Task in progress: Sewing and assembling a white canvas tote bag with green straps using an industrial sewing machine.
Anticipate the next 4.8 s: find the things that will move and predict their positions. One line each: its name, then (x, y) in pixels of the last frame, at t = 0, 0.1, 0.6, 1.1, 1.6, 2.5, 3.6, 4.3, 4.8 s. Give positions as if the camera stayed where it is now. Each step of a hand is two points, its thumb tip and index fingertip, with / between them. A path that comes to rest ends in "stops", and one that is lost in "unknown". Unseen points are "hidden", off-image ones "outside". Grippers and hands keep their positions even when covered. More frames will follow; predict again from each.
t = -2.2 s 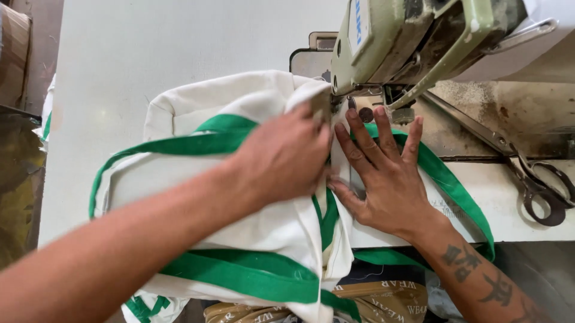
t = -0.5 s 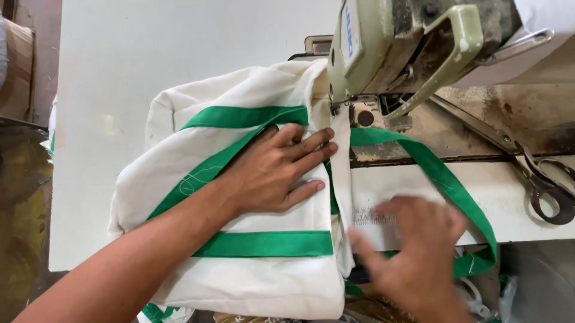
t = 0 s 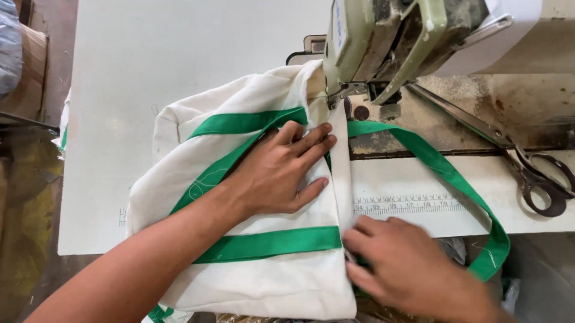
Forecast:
white canvas tote bag with green straps: (247, 190) (247, 191) (246, 188) (245, 190) (246, 191) (242, 188) (242, 175) (244, 173) (250, 176)
left hand: (330, 182)/(335, 137) (330, 182)/(334, 135) (335, 181)/(329, 134) (324, 175)/(311, 149) (327, 181)/(331, 133) (331, 129)/(327, 84) (324, 154)/(330, 121) (323, 102)/(321, 75) (316, 192)/(317, 141)
right hand: (343, 267)/(350, 252) (366, 204)/(360, 184) (333, 170)/(334, 124) (331, 171)/(332, 126) (332, 171)/(332, 131) (334, 171)/(332, 128) (332, 157)/(332, 117) (334, 151)/(333, 110) (334, 149)/(335, 109)

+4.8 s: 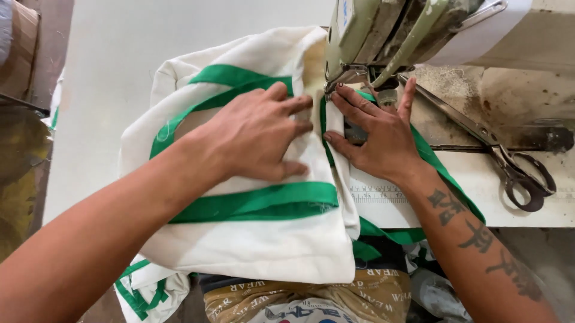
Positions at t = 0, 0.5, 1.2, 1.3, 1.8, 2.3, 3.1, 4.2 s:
white canvas tote bag with green straps: (244, 157) (237, 159) (243, 147) (230, 155) (235, 174) (254, 185) (264, 176) (247, 168)
left hand: (308, 174)/(312, 126) (281, 150)/(284, 126) (318, 83)/(326, 76) (290, 161)/(316, 147) (256, 318)/outside (308, 301)/(313, 271) (283, 282)/(301, 271) (326, 227)/(337, 201)
right hand: (328, 136)/(331, 97) (341, 161)/(346, 133) (338, 173)/(342, 135) (326, 212)/(322, 165) (303, 296)/(323, 236) (339, 320)/(346, 310) (369, 238)/(365, 262) (330, 246)/(330, 245)

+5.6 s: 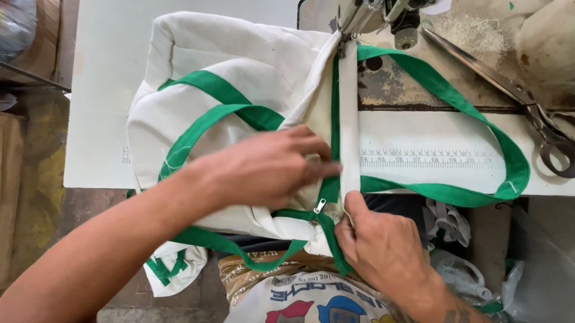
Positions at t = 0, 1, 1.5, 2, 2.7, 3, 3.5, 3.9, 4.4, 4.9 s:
white canvas tote bag with green straps: (247, 130) (246, 127) (252, 129) (257, 123) (253, 122) (250, 121) (250, 108) (253, 106) (256, 119) (261, 125)
left hand: (309, 191)/(340, 172) (327, 177)/(338, 152) (340, 60)/(319, 24) unknown
right hand: (343, 221)/(353, 216) (351, 184)/(357, 188) (340, 151)/(336, 95) (345, 149)/(337, 95) (343, 149)/(341, 84) (342, 153)/(340, 87) (346, 133)/(340, 70) (348, 123)/(360, 54) (360, 203)/(376, 210) (359, 196)/(374, 196)

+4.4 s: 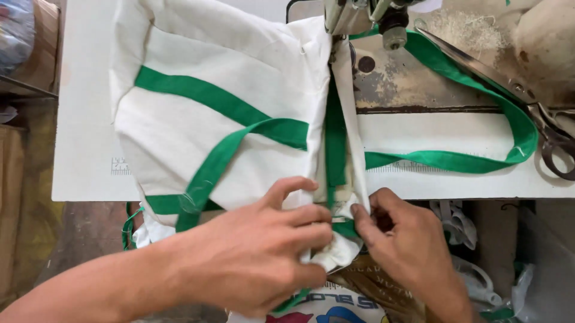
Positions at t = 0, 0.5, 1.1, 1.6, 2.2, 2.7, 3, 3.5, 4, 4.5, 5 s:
white canvas tote bag with green straps: (244, 130) (249, 136) (244, 136) (238, 132) (237, 135) (238, 132) (239, 131) (238, 126) (237, 127) (233, 125) (234, 117)
left hand: (310, 290)/(307, 290) (320, 203)/(327, 172) (317, 221)/(342, 181) (314, 220)/(332, 182) (313, 218)/(324, 185) (312, 216)/(327, 180) (319, 213)/(331, 174) (324, 179)/(336, 136) (325, 184)/(331, 139) (315, 183)/(332, 138) (308, 158)/(330, 117)
right hand: (356, 213)/(373, 220) (354, 207)/(370, 206) (340, 214)/(357, 216) (326, 220)/(363, 207) (323, 216)/(332, 220) (341, 225)/(348, 222) (341, 225)/(349, 221) (344, 160)/(340, 100) (341, 160)/(335, 104) (341, 162)/(333, 109) (343, 142)/(333, 90)

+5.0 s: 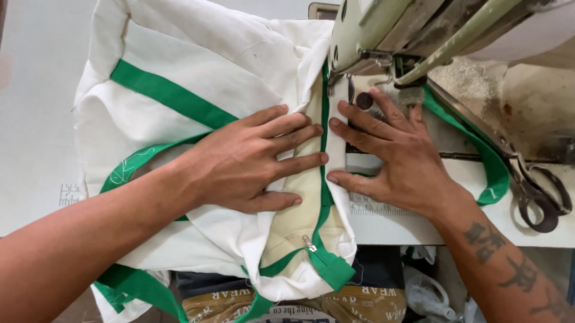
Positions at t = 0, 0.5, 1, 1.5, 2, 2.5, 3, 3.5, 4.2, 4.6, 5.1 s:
white canvas tote bag with green straps: (220, 145) (216, 125) (220, 147) (237, 148) (229, 141) (229, 136) (231, 142) (228, 143) (230, 142) (231, 147) (230, 147)
left hand: (301, 200)/(327, 156) (299, 181)/(327, 140) (307, 322)/outside (327, 227)/(331, 182) (311, 215)/(319, 176) (323, 233)/(334, 184) (318, 223)/(330, 186) (317, 230)/(332, 184) (317, 235)/(328, 190) (316, 231)/(333, 191) (319, 226)/(326, 214)
right hand: (335, 178)/(330, 124) (330, 157)/(330, 101) (350, 206)/(336, 167) (311, 295)/(326, 290) (327, 281)/(355, 242) (327, 214)/(341, 227) (334, 216)/(353, 221) (358, 188)/(370, 186) (328, 197)/(337, 153) (360, 224)/(357, 213) (351, 219)/(370, 218)

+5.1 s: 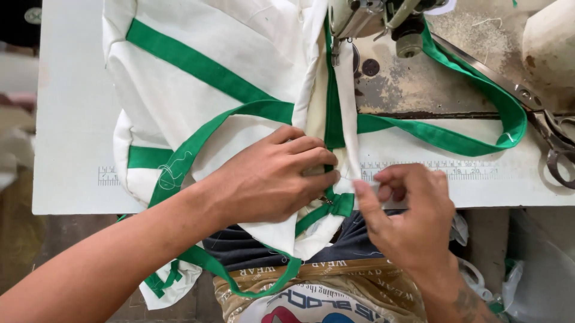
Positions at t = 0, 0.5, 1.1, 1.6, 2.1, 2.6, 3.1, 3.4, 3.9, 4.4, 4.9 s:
white canvas tote bag with green straps: (235, 117) (234, 116) (234, 115) (234, 110) (234, 108) (236, 109) (235, 110) (232, 111) (229, 100) (225, 82) (230, 110)
left hand: (326, 188)/(333, 177) (319, 192)/(337, 177) (316, 190)/(331, 146) (322, 172)/(322, 149) (319, 171)/(324, 144) (318, 175)/(324, 151) (319, 144)/(340, 106) (317, 149)/(336, 111) (317, 142)/(338, 100) (316, 122)/(338, 80) (302, 251)/(301, 248)
right hand: (358, 181)/(378, 179) (352, 174)/(370, 186) (345, 188)/(359, 194) (340, 185)/(343, 185) (342, 186)/(343, 183) (334, 194)/(341, 179) (342, 137)/(341, 88) (337, 146)/(335, 97) (338, 139)/(333, 88) (340, 116)/(336, 68) (346, 104)/(349, 62)

